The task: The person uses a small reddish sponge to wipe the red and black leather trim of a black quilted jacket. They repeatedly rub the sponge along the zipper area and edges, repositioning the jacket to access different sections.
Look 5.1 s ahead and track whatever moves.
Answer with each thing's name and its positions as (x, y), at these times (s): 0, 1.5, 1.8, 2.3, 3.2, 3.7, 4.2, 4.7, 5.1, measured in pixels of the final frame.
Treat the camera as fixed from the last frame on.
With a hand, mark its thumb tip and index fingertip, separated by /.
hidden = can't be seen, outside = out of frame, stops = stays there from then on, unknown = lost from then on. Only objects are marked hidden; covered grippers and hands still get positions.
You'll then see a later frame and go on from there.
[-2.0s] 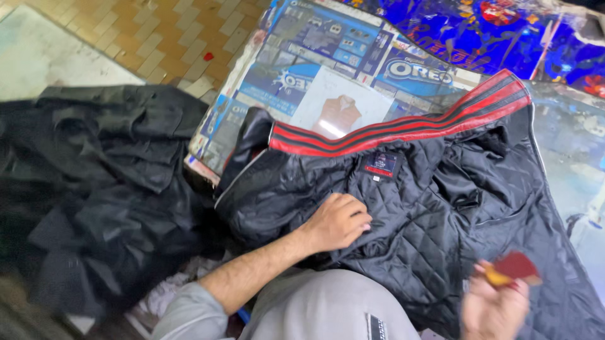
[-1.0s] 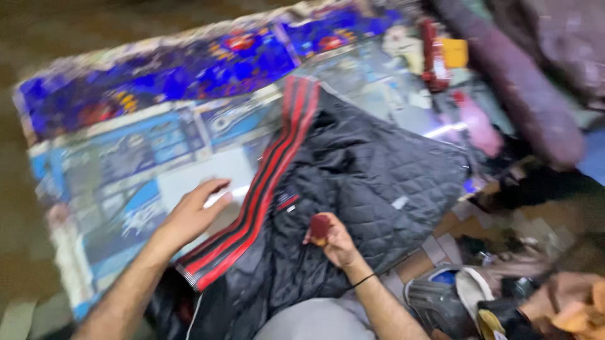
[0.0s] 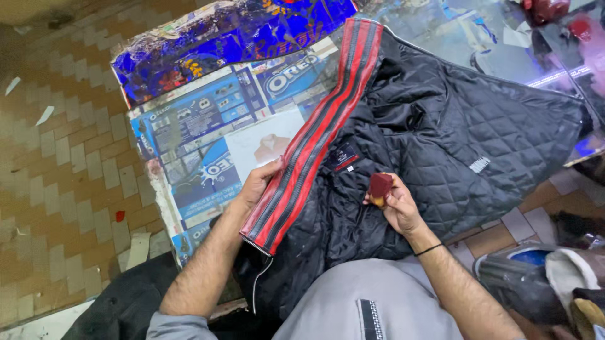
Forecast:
black quilted jacket with red-striped leather collar: (373, 156) (369, 145) (364, 142) (357, 147) (336, 154) stops
small red-stained yellow sponge: (380, 189) (371, 182) (369, 183) (369, 191) (349, 182) (346, 181) (345, 183) (342, 187) (343, 179)
left hand: (280, 162)/(297, 160) (281, 178)/(309, 170) (283, 180)/(312, 172) (283, 181)/(307, 170) (276, 184)/(302, 170) unknown
right hand: (388, 196)/(378, 177) (382, 183)/(365, 171) (381, 186)/(366, 174) (380, 192)/(370, 173) (349, 187)/(347, 175) (344, 183)/(341, 173) (344, 183)/(340, 173) (342, 188)/(338, 178) (340, 180)/(339, 171)

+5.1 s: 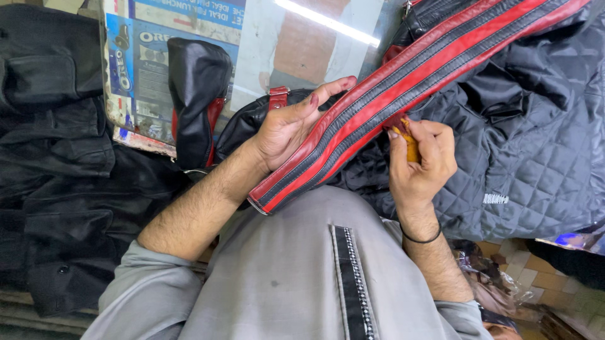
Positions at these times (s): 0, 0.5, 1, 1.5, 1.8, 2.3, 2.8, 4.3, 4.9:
black quilted jacket with red-striped leather collar: (435, 110) (432, 111) (432, 110) (429, 113) (428, 115) (425, 118) (425, 121) (425, 92) (425, 92)
small red-stained yellow sponge: (403, 136) (392, 142) (400, 138) (375, 154) (358, 168) (366, 165) (359, 170) (441, 122) (432, 122)
left hand: (312, 97)/(353, 81) (311, 95)/(354, 80) (310, 96)/(350, 81) (307, 98)/(352, 80) (306, 98)/(352, 78) (311, 97)/(354, 79) (313, 97)/(355, 80) (292, 137)/(260, 99) (373, 153)/(396, 109)
right hand: (395, 130)/(410, 124) (387, 137)/(397, 129) (391, 134)/(406, 126) (370, 149)/(380, 138) (356, 163)/(363, 152) (361, 157)/(371, 148) (353, 165)/(362, 155) (455, 132)/(448, 108) (447, 133)/(441, 110)

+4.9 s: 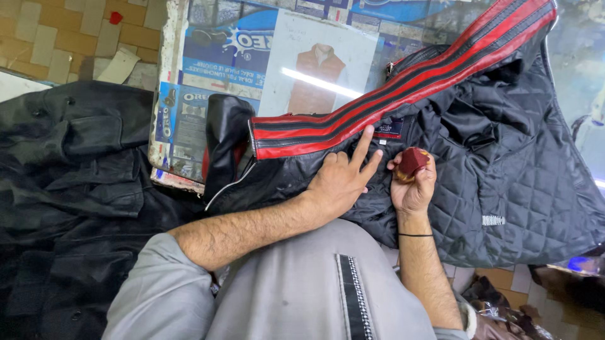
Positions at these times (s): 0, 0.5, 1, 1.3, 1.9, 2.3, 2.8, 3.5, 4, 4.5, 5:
black quilted jacket with red-striped leather collar: (405, 140) (405, 140) (405, 140) (406, 140) (406, 142) (398, 135) (397, 133) (415, 144) (420, 148) (423, 148) (401, 138)
small red-stained yellow sponge: (410, 163) (407, 164) (404, 163) (400, 166) (399, 168) (384, 157) (369, 159) (303, 185) (297, 183) (298, 180) (312, 185)
left hand: (362, 191)/(377, 153) (373, 224)/(368, 211) (358, 144)/(363, 138) (350, 134)/(364, 134) (358, 137)/(368, 133) (345, 138)/(347, 129) (334, 151)/(353, 146) (348, 160)/(368, 158) (360, 176)/(374, 164) (363, 174)/(382, 171) (344, 164)/(352, 162)
right hand: (423, 172)/(417, 153) (419, 172)/(414, 152) (416, 169)/(411, 148) (411, 171)/(404, 152) (410, 170)/(403, 154) (382, 165)/(391, 149) (365, 166)/(379, 152) (301, 193)/(307, 172) (290, 192)/(296, 174) (290, 189)/(298, 171) (308, 191)/(315, 173)

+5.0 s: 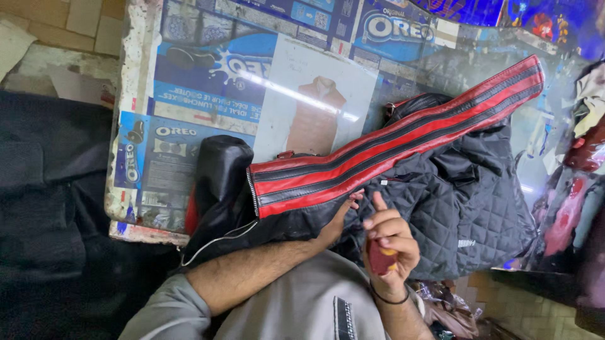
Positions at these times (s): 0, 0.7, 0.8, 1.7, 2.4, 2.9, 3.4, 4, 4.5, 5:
black quilted jacket with red-striped leather collar: (405, 176) (406, 177) (405, 176) (420, 175) (420, 175) (424, 172) (422, 180) (431, 176) (434, 178) (423, 180)
small red-stained yellow sponge: (382, 257) (381, 238) (384, 233) (433, 236) (439, 253) (410, 230) (398, 218) (394, 222) (390, 217) (386, 215)
left hand: (352, 198)/(357, 195) (352, 198)/(358, 194) (352, 199)/(358, 194) (366, 256)/(369, 242) (345, 168)/(362, 162) (345, 185)/(347, 177) (343, 181)/(352, 174) (363, 196)/(365, 198) (352, 195)/(358, 194) (348, 192)/(354, 189)
right hand: (381, 265)/(380, 242) (382, 249)/(383, 225) (381, 248)/(384, 223) (448, 254)/(437, 223) (452, 271)/(442, 240) (417, 240)/(413, 216) (398, 227)/(404, 208) (388, 228)/(404, 213) (381, 212)/(396, 212) (375, 206)/(388, 207)

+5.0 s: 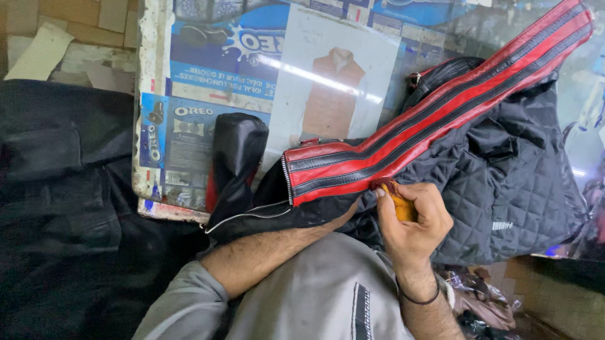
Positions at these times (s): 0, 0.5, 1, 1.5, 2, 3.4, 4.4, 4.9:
black quilted jacket with red-striped leather collar: (435, 159) (424, 158) (420, 158) (416, 163) (420, 158) (422, 159) stops
small red-stained yellow sponge: (395, 199) (372, 203) (397, 196) (400, 201) (391, 197) (407, 191) (394, 195) (435, 188)
right hand: (383, 190)/(397, 190) (360, 190)/(375, 194) (381, 182)/(397, 188) (387, 189)/(401, 192) (378, 188)/(391, 190) (394, 181)/(407, 179) (379, 183)/(391, 182) (422, 178)/(431, 184)

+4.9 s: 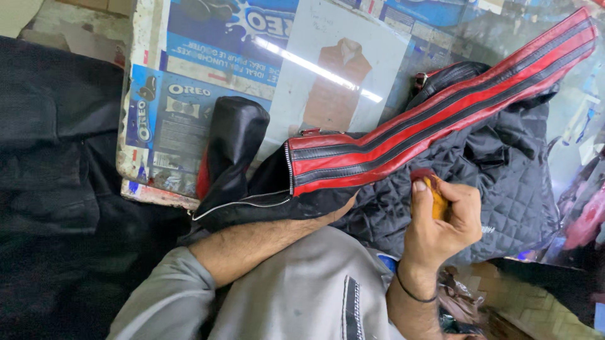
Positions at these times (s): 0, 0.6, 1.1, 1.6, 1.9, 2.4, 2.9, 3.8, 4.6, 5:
small red-stained yellow sponge: (430, 192) (438, 192) (420, 194) (395, 199) (402, 196) (378, 199) (383, 200) (372, 203) (393, 196) (418, 195)
left hand: (352, 177)/(362, 161) (371, 179)/(378, 160) (368, 176)/(369, 161) (365, 179)/(374, 161) (365, 179)/(372, 161) (362, 177)/(371, 163) (361, 179)/(369, 164) (362, 180)/(371, 165) (363, 181)/(373, 166) (366, 179)/(365, 166)
right hand: (418, 181)/(426, 188) (442, 200)/(453, 189) (414, 203)/(437, 196) (379, 192)/(413, 208) (385, 188)/(417, 203) (368, 193)/(399, 206) (365, 193)/(395, 207) (362, 194)/(393, 208) (379, 188)/(408, 204) (404, 187)/(432, 205)

